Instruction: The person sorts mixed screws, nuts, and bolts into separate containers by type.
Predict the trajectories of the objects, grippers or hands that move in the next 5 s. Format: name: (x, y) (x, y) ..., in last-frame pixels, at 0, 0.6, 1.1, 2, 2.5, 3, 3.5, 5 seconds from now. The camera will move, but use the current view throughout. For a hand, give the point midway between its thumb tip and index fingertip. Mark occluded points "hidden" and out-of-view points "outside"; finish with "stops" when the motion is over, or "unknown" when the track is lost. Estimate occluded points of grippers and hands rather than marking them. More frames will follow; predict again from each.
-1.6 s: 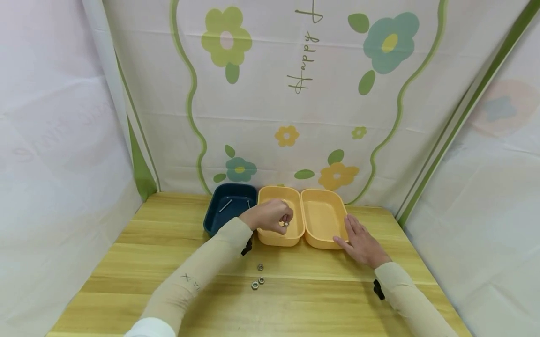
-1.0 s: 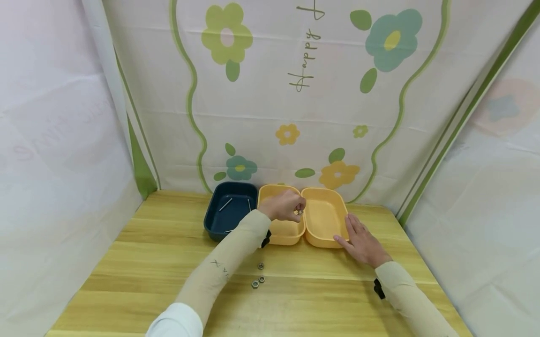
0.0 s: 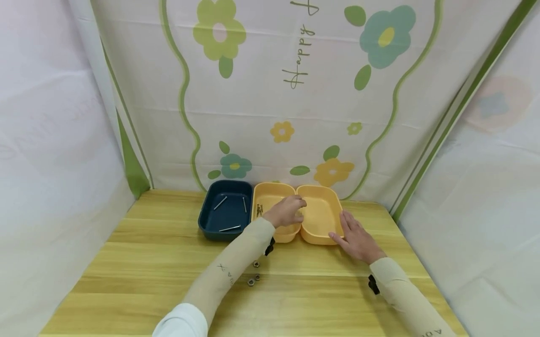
small steel hex nut: (256, 264) (256, 264) (256, 264) (256, 264) (256, 264) (256, 265) (256, 265) (273, 240)
left hand: (305, 214) (288, 214) (275, 232) (259, 262) (255, 269) (256, 269) (257, 271) (275, 244)

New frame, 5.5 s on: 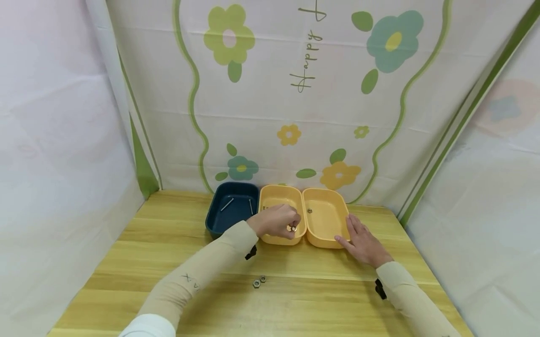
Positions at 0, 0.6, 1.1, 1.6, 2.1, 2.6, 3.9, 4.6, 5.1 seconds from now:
small steel hex nut: (293, 228) (304, 220) (309, 219) hidden hidden hidden hidden hidden hidden
left hand: (292, 232) (303, 223) (308, 223) (314, 224) (307, 221) (291, 231) (252, 284) (255, 289) (256, 288)

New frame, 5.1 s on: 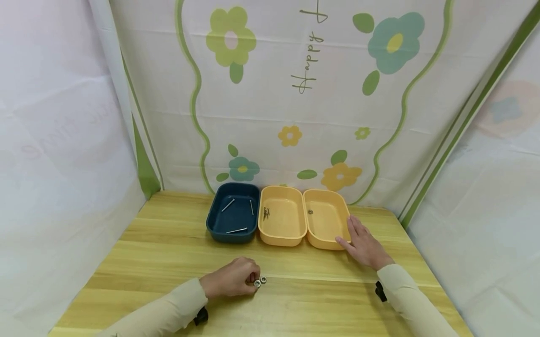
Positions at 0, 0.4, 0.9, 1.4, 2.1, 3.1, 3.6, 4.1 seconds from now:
large steel hex nut: (257, 284) (256, 282) (258, 275) (272, 260) (291, 236) (310, 221) (315, 223) (319, 232)
left hand: (256, 289) (255, 289) (257, 281) (272, 266) (291, 241) (310, 225) (315, 227) (315, 220)

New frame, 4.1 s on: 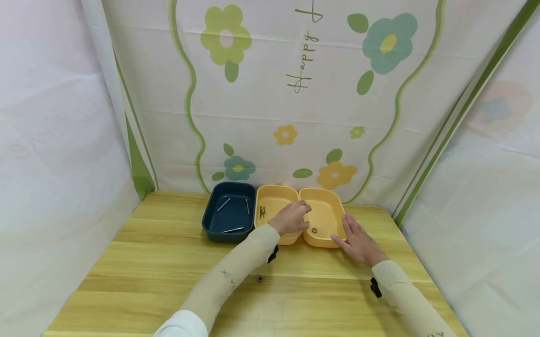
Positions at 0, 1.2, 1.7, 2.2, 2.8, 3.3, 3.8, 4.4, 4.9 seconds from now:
medium steel hex nut: (259, 278) (259, 278) (259, 278) (259, 278) (260, 277) (261, 276) (264, 269) (275, 251) (286, 234)
left hand: (311, 219) (269, 262) (259, 279) (258, 283) (260, 284) (260, 283) (265, 275) (276, 256) (286, 238)

